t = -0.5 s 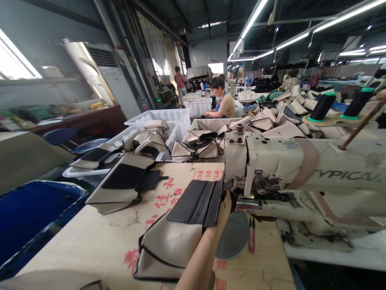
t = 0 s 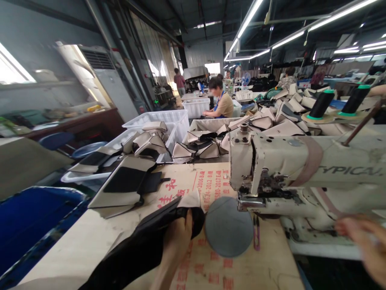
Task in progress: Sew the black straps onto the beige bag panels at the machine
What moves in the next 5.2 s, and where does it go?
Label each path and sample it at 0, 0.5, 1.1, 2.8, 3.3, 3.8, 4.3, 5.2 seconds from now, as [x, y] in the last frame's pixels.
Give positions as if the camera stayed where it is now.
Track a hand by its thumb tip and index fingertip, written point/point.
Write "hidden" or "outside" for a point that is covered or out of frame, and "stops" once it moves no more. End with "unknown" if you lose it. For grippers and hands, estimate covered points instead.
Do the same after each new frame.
beige and black bag with buckle strap: [148, 246] [152, 249] [152, 252] [173, 288] [202, 283] [233, 279] outside outside
left hand: [189, 212]/[191, 227] [197, 215]/[201, 227] [185, 221]/[188, 217] unknown

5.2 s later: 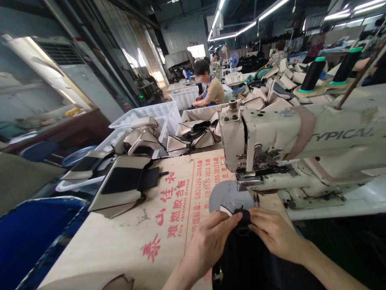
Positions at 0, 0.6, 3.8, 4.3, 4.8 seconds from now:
beige and black bag with buckle strap: [244, 259] [242, 255] [214, 224] stops
left hand: [231, 230]/[242, 218] [228, 221]/[239, 220] [234, 179]/[229, 188] stops
right hand: [251, 228]/[249, 233] [247, 219]/[244, 215] [239, 185]/[235, 183] stops

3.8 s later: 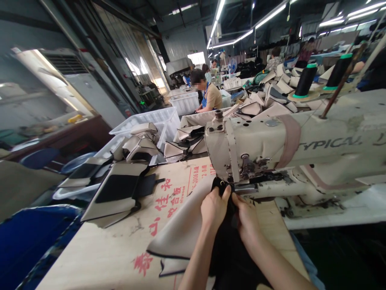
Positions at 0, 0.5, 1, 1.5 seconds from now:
right hand: [232, 195]/[230, 192] [231, 195]/[231, 193] [232, 194]/[232, 193] [269, 196]/[268, 191]

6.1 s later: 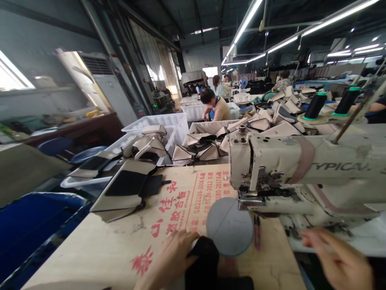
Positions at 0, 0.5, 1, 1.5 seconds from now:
beige and black bag with buckle strap: [204, 267] [209, 273] [188, 278] [186, 252]
left hand: [192, 255]/[196, 240] [206, 246]/[201, 245] [194, 244]/[196, 241] [204, 213]/[205, 212]

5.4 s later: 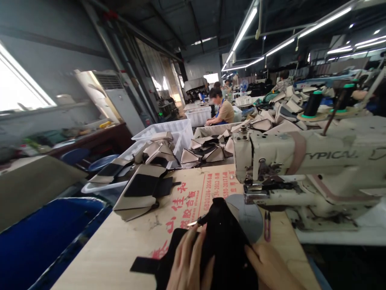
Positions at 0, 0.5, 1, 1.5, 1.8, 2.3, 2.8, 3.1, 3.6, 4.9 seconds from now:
beige and black bag with buckle strap: [214, 250] [219, 246] [226, 243] [228, 248] [233, 257] [242, 262] [228, 265] [228, 268] [229, 268] [223, 267]
left hand: [208, 253]/[202, 226] [235, 221]/[235, 219] [243, 198]/[242, 196] [229, 189]/[228, 179] [242, 235]/[248, 226] [233, 228]/[246, 215] [239, 233]/[250, 222] [245, 241]/[255, 236] [254, 223]/[244, 234] [245, 225]/[250, 225]
right hand: [247, 246]/[248, 261] [250, 237]/[246, 225] [260, 245]/[247, 218] [261, 245]/[248, 220] [264, 237]/[253, 218] [266, 226]/[250, 214] [265, 232]/[252, 222] [265, 237]/[257, 237] [265, 239]/[263, 240] [256, 223]/[252, 225]

